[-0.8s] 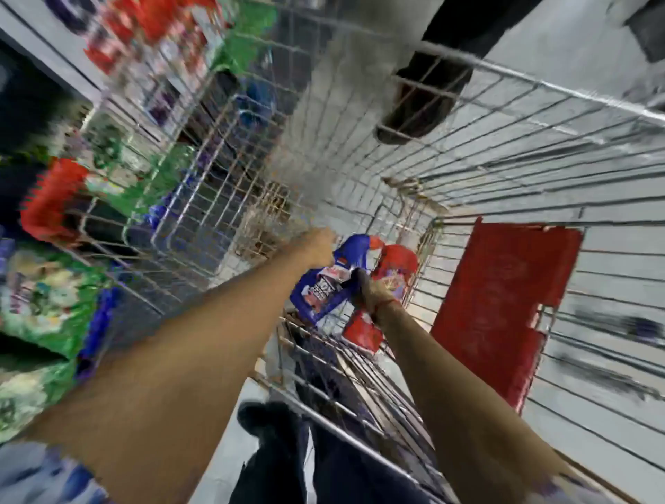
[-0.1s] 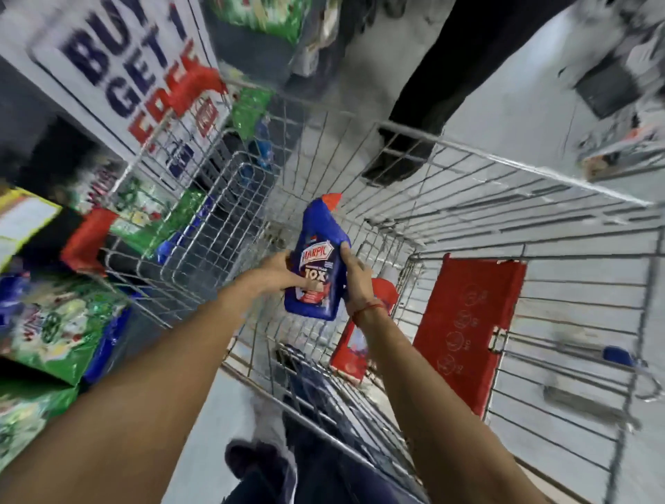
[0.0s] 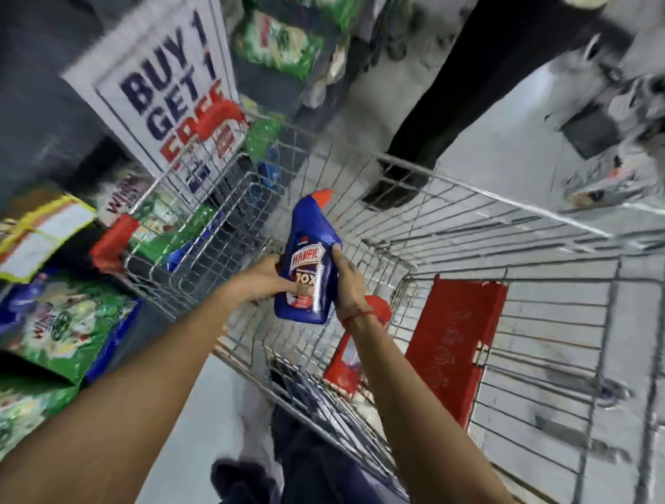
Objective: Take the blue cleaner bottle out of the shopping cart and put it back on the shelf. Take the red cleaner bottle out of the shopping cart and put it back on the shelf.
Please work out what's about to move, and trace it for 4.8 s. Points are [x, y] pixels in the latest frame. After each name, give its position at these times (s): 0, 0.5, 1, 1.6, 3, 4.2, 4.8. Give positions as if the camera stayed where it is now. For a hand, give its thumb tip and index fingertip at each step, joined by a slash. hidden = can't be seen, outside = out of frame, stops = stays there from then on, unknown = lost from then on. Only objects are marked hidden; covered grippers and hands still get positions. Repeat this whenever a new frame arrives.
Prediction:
blue Harpic cleaner bottle: [308, 264] [78, 250] outside outside hidden outside outside
red Harpic cleaner bottle: [353, 348] [353, 348] hidden hidden [365, 333] [241, 239] hidden
left hand: [311, 293]/[305, 272] [86, 338]/[64, 277] outside outside [331, 325]/[334, 322] [231, 259]/[221, 235] unknown
right hand: [328, 249]/[316, 258] [91, 220]/[80, 242] outside outside [353, 355]/[356, 352] [267, 287]/[280, 231] outside

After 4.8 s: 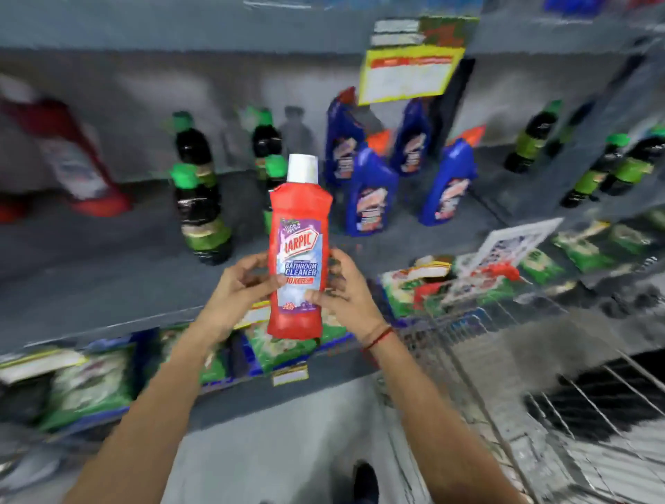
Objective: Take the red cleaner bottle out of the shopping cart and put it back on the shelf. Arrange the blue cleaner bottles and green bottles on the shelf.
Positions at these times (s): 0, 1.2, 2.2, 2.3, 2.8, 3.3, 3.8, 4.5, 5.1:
red Harpic cleaner bottle: [298, 255] [75, 227] [64, 225] [70, 225] [85, 225] [83, 228] [93, 249] stops
left hand: [287, 280]/[286, 257] [83, 287]/[75, 262] [66, 293]/[58, 268] [58, 291]/[55, 277] outside outside [107, 289]/[79, 288] [374, 237]/[346, 208] [375, 234]/[360, 221]
right hand: [306, 298]/[323, 255] [87, 275]/[95, 240] [95, 286]/[98, 256] [96, 291]/[104, 259] [93, 289]/[107, 254] [93, 289]/[108, 255] [253, 271]/[258, 259] [423, 217]/[467, 207] [424, 210]/[464, 198]

